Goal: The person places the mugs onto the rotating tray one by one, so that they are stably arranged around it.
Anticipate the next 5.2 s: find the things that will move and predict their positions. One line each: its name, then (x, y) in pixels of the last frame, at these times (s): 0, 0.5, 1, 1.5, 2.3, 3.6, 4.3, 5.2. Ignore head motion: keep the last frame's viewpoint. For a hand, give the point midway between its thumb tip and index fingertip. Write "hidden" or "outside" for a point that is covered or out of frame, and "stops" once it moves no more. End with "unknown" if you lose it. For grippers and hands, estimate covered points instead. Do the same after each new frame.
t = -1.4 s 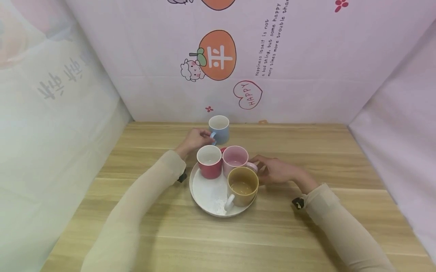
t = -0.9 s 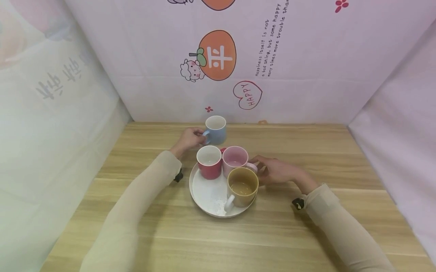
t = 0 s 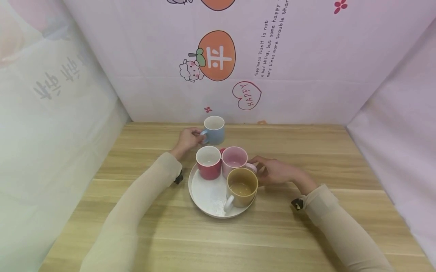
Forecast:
light blue mug: (214, 130) (213, 131) (210, 131) (204, 130) (196, 133) (181, 141) (177, 151) (179, 166)
left hand: (208, 136) (207, 135) (203, 135) (198, 135) (189, 138) (173, 149) (166, 160) (164, 175)

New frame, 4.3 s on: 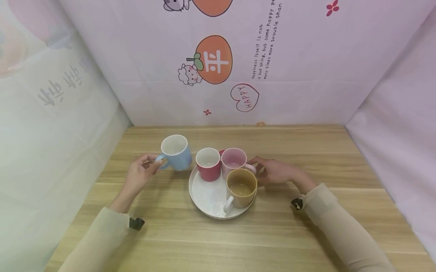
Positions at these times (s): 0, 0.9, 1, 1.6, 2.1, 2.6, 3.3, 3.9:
light blue mug: (176, 153) (179, 167) (180, 169) (195, 177) (206, 184) (211, 187) stops
left hand: (166, 162) (164, 177) (166, 177) (179, 183) (190, 189) (196, 192) (198, 190) (198, 188)

